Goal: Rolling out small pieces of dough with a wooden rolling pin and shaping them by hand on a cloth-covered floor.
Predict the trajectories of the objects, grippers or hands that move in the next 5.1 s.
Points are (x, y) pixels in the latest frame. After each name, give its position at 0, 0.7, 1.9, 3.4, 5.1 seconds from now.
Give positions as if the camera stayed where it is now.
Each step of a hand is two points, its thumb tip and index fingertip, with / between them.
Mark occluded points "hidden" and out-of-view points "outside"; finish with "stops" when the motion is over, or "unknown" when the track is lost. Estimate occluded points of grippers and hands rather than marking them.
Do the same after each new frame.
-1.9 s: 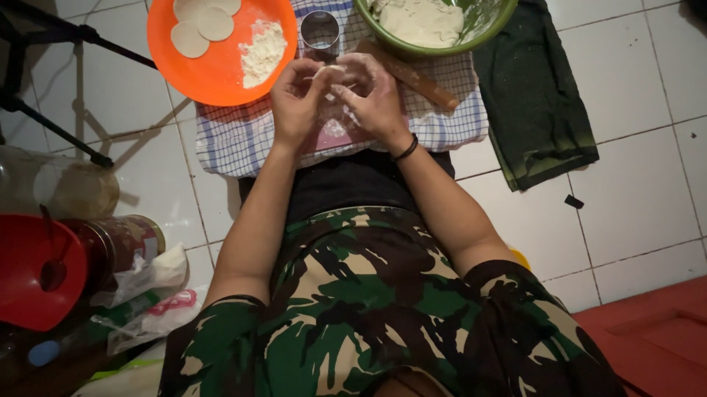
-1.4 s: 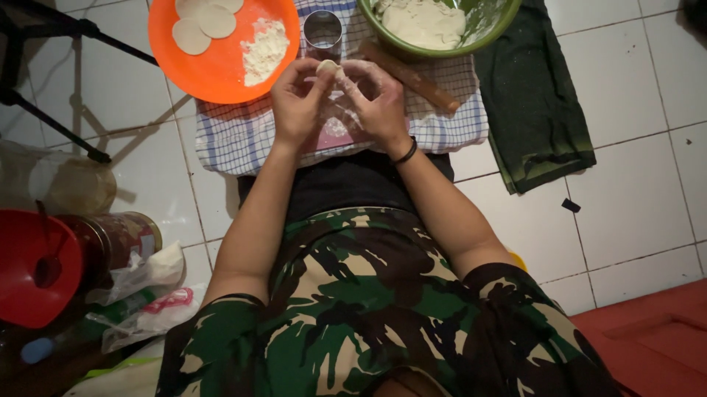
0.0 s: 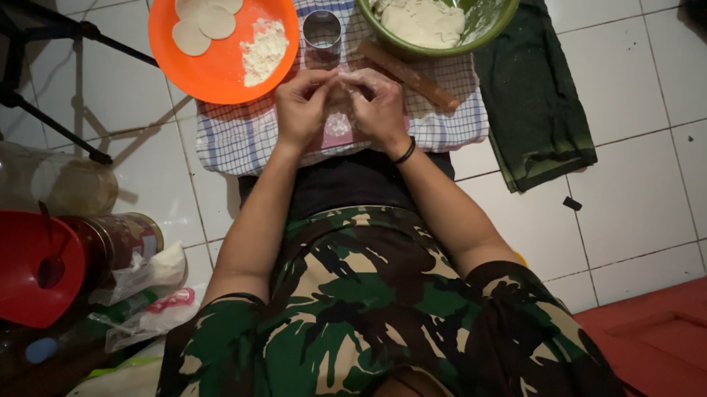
left hand: (333, 84)/(336, 72) (338, 82)/(339, 67) (331, 77)/(332, 56) (339, 78)/(333, 69) (339, 81)/(336, 69)
right hand: (348, 93)/(340, 77) (344, 88)/(342, 74) (343, 85)/(347, 57) (335, 90)/(339, 77) (485, 131)/(460, 87)

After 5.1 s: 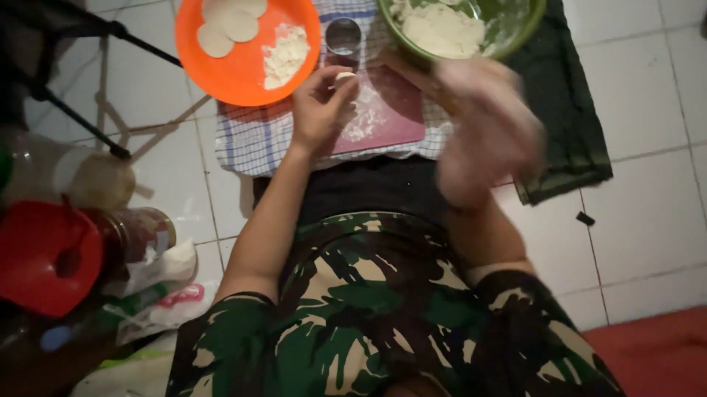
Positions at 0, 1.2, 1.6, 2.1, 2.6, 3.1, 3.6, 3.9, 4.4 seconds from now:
right hand: (496, 139)/(471, 95) (361, 104)/(359, 70) (360, 93)/(360, 82) (359, 96)/(358, 69) (365, 87)/(365, 75) (352, 97)/(348, 69) (353, 102)/(346, 72) (354, 97)/(359, 58) (359, 91)/(358, 72)

